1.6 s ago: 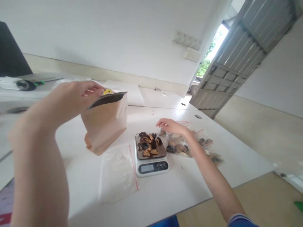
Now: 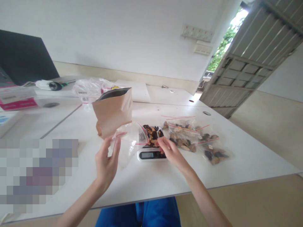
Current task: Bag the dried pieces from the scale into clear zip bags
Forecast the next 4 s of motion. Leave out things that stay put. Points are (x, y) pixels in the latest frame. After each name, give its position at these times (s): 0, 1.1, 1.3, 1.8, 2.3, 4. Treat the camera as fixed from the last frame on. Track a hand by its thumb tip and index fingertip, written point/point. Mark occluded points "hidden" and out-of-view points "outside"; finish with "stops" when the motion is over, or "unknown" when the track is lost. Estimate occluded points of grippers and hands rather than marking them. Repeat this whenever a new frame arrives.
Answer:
clear zip bag with red seal: (130, 143) (133, 133) (134, 133) (134, 133) (127, 131) hidden
bunch of brown dried pieces: (151, 134) (151, 134) (153, 134) (147, 128) (146, 135) hidden
left hand: (119, 140)/(122, 134) (124, 134)/(125, 127) (125, 134)/(126, 127) (124, 133)/(126, 127) (119, 132)/(120, 126) unknown
right hand: (158, 139)/(157, 145) (151, 147)/(144, 142) (152, 143)/(146, 140) (141, 122)/(137, 116) (146, 126)/(141, 123) (140, 119)/(137, 119)

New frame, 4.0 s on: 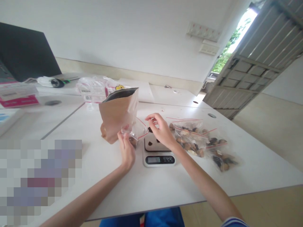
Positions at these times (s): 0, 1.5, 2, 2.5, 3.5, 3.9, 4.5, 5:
clear zip bag with red seal: hidden (134, 133) hidden hidden (137, 134) (128, 153) (129, 153) (119, 155)
bunch of brown dried pieces: hidden (131, 140) hidden hidden (132, 142) (127, 157) (125, 163) (117, 167)
right hand: (147, 122)/(144, 122) (154, 137)/(154, 131) (155, 121)/(154, 123) (140, 111)/(132, 116) (150, 115)/(145, 116) (152, 131)/(148, 131) (142, 127)/(134, 123) (150, 121)/(146, 118)

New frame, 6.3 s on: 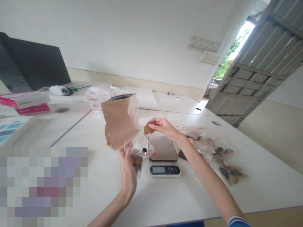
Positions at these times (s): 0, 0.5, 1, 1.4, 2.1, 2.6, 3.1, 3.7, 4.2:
clear zip bag with red seal: (141, 154) (139, 162) (148, 172) (150, 176) (155, 182) (154, 181) (155, 181) stops
bunch of brown dried pieces: (137, 162) (140, 173) (150, 177) (152, 183) (154, 189) (154, 187) stops
left hand: (128, 148)/(131, 143) (129, 162)/(127, 153) (130, 160)/(134, 160) (130, 166)/(137, 166) (132, 167)/(138, 167) (135, 165)/(140, 166) (139, 169)/(139, 167) (144, 172)/(145, 172) (144, 172)/(144, 172)
right hand: (147, 126)/(144, 127) (146, 168)/(149, 157) (169, 163)/(161, 160) (173, 163)/(160, 159) (183, 165)/(173, 172) (181, 163)/(169, 169) (173, 168)/(170, 168) (169, 172)/(167, 171) (171, 175)/(170, 175)

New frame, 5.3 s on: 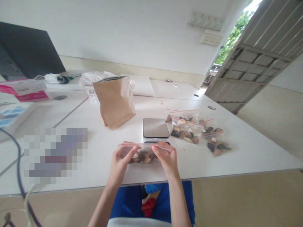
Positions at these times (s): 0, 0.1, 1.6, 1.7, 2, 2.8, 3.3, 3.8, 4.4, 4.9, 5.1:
clear zip bag with red seal: (144, 154) (144, 155) (146, 152) (146, 152) (145, 153) (191, 136) (187, 136) (187, 136) (189, 137) (195, 140) (194, 137)
brown kraft paper pouch: (115, 102) (115, 102) (115, 102) (115, 102) (115, 102) (115, 102) (123, 106) (124, 103) stops
bunch of brown dried pieces: (143, 158) (144, 158) (146, 156) (145, 156) (144, 158) (191, 141) (186, 143) (186, 144) (187, 144) (196, 146) (194, 144)
left hand: (137, 147)/(139, 150) (138, 148)/(140, 151) (145, 144)/(145, 145) (145, 143)/(144, 144) (135, 137)/(140, 147) (116, 116)/(92, 108) (118, 115)/(113, 110) (120, 133)/(103, 123) (119, 144)/(114, 134) (116, 144)/(117, 137) (119, 143)/(123, 141)
right hand: (152, 146)/(151, 149) (153, 146)/(151, 147) (148, 143)/(148, 146) (148, 143)/(148, 147) (166, 140)/(150, 149) (207, 120)/(209, 122) (184, 133)/(181, 131) (185, 133)/(182, 132) (190, 136)/(186, 130) (193, 135)/(191, 134) (195, 131)/(195, 132)

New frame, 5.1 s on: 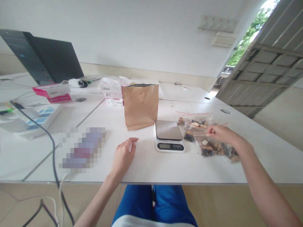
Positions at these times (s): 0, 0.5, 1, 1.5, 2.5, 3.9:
clear zip bag with red seal: (208, 141) (162, 119) (144, 124) (146, 126) (148, 126) (157, 121)
bunch of brown dried pieces: (209, 148) (164, 124) (149, 129) (149, 130) (151, 131) (158, 124)
left hand: (135, 143)/(138, 141) (152, 109)/(155, 119) (139, 117)/(144, 121) (142, 119)/(145, 128) (141, 121)/(144, 130) (136, 122)/(141, 124)
right hand: (209, 135)/(210, 136) (154, 112)/(157, 112) (140, 123)/(142, 123) (146, 125)/(150, 129) (146, 124)/(155, 126) (160, 106)/(168, 109)

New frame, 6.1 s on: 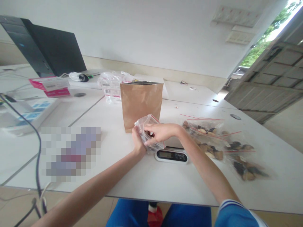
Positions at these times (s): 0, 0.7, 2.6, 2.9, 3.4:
bunch of brown dried pieces: (150, 133) (150, 125) (154, 81) stops
right hand: (147, 144)/(146, 138) (148, 129)/(141, 129) (151, 81)/(148, 76) (153, 80)/(153, 75) (151, 80)/(150, 77)

